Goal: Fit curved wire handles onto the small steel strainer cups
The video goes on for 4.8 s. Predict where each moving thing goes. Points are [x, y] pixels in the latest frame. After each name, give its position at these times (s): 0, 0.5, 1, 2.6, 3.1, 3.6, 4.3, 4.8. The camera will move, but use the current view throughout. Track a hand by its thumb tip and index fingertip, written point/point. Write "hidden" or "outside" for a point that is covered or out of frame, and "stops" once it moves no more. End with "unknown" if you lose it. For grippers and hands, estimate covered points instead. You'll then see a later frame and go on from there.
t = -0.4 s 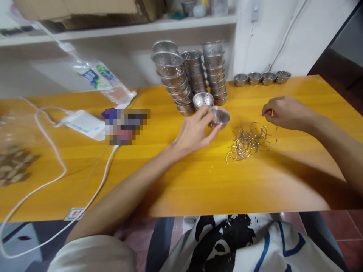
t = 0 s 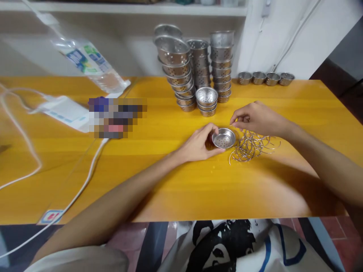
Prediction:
small steel strainer cup: [223, 139] [223, 139] [222, 140] [213, 131] [212, 131] [212, 131] [290, 75] [302, 81]
curved wire handle: [235, 127] [228, 130] [223, 132] [216, 128] [216, 128] [215, 128] hidden hidden
left hand: [225, 150]/[216, 136] [226, 152]/[218, 132] [226, 151]/[224, 137] [223, 141]/[211, 130] unknown
right hand: [235, 124]/[234, 128] [227, 128]/[227, 134] [220, 128]/[220, 129] [214, 129]/[224, 133] [214, 133]/[224, 134] [214, 129]/[222, 131] [290, 84]/[293, 81] [304, 80]/[304, 81]

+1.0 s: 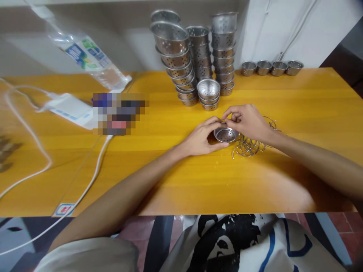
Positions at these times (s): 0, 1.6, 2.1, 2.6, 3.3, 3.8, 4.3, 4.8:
small steel strainer cup: [225, 134] [215, 126] [214, 126] [214, 126] [298, 64] [310, 71] [307, 65] [312, 63]
curved wire handle: [226, 127] [219, 123] [218, 123] [217, 122] hidden hidden hidden hidden
left hand: [229, 146]/[227, 132] [226, 136]/[213, 125] unknown
right hand: [223, 122]/[223, 123] [216, 123]/[226, 128] [216, 127]/[227, 129] [216, 123]/[225, 126] [298, 74]/[301, 70] [312, 69]/[313, 71] [308, 76]/[311, 66] [331, 21]/[312, 45]

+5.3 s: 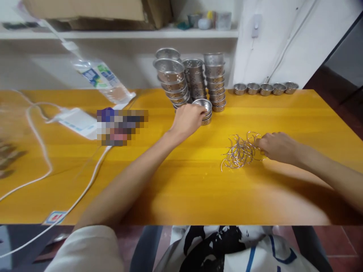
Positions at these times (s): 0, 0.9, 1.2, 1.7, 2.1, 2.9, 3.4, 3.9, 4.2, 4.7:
small steel strainer cup: [203, 107] [222, 144] [222, 144] [220, 145] [217, 144] [206, 138] [207, 141] [208, 137] [222, 129] [300, 94]
curved wire handle: [256, 142] [235, 136] [228, 138] [223, 137] [217, 140] [209, 136] [210, 138] [209, 137] hidden hidden
left hand: [203, 115]/[206, 116] [223, 156]/[217, 139] [222, 157]/[217, 138] [221, 156]/[219, 138] [220, 155]/[220, 140] [213, 149]/[213, 134] [215, 151]/[215, 135] [217, 148]/[211, 131] [220, 146]/[213, 120] [210, 137]/[212, 128]
right hand: [269, 147]/[264, 150] [239, 133]/[237, 138] [232, 137]/[234, 144] [227, 136]/[226, 141] [216, 139]/[212, 139] [209, 141]/[218, 145] [208, 145]/[218, 148] [213, 136]/[216, 132] [226, 126]/[227, 122] [304, 96]/[310, 93]

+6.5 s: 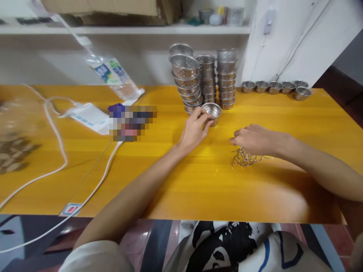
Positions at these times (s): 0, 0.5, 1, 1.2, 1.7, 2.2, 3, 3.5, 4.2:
small steel strainer cup: [211, 113] [224, 133] [224, 135] stops
curved wire handle: hidden hidden [240, 139] [242, 139] [242, 133] [237, 133] [236, 134] [235, 133] [225, 136]
left hand: [212, 122]/[213, 120] [224, 143]/[220, 139] [226, 145]/[221, 128] [226, 146]/[222, 128] [226, 147]/[222, 127] [228, 150]/[223, 127] [227, 152]/[220, 128] [227, 152]/[221, 128] [227, 149]/[224, 134]
right hand: [244, 140]/[239, 145] [238, 138]/[234, 144] [247, 132]/[247, 138] [251, 132]/[250, 139] [249, 129]/[247, 133] [237, 128]/[237, 132] [236, 129]/[238, 133] [234, 129]/[235, 133] [224, 137]/[219, 133]

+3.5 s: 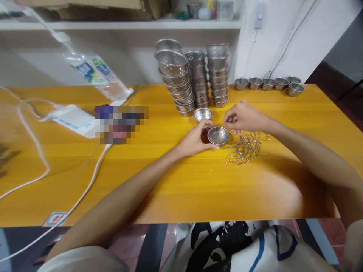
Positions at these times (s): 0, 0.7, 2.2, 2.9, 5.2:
small steel strainer cup: [218, 136] [217, 137] [208, 139] [207, 138] [280, 89]
curved wire handle: [228, 131] [218, 134] [208, 138] [208, 137] hidden
left hand: [221, 151]/[214, 127] [220, 148]/[218, 132] [214, 147]/[211, 139] [214, 147]/[209, 140] [213, 139]/[219, 132]
right hand: [227, 127]/[228, 131] [216, 135]/[211, 132] [207, 139]/[221, 140] [207, 139]/[221, 140] [282, 90]/[280, 93]

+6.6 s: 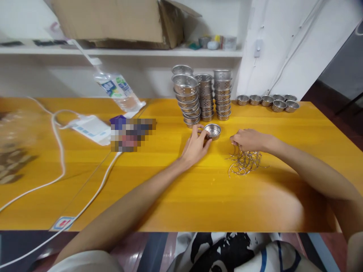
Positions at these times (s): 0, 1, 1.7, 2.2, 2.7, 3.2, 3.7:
small steel strainer cup: [212, 131] [211, 131] [216, 138] [221, 145] [221, 146] [219, 146] [216, 147]
curved wire handle: [234, 145] hidden [241, 131] [226, 139] [226, 139] [220, 145] [218, 144]
left hand: [208, 139]/[208, 136] [151, 119]/[150, 116] [219, 147]/[212, 143] [224, 155]/[218, 137] [225, 156]/[219, 139] [224, 154]/[221, 145] [221, 154]/[221, 144]

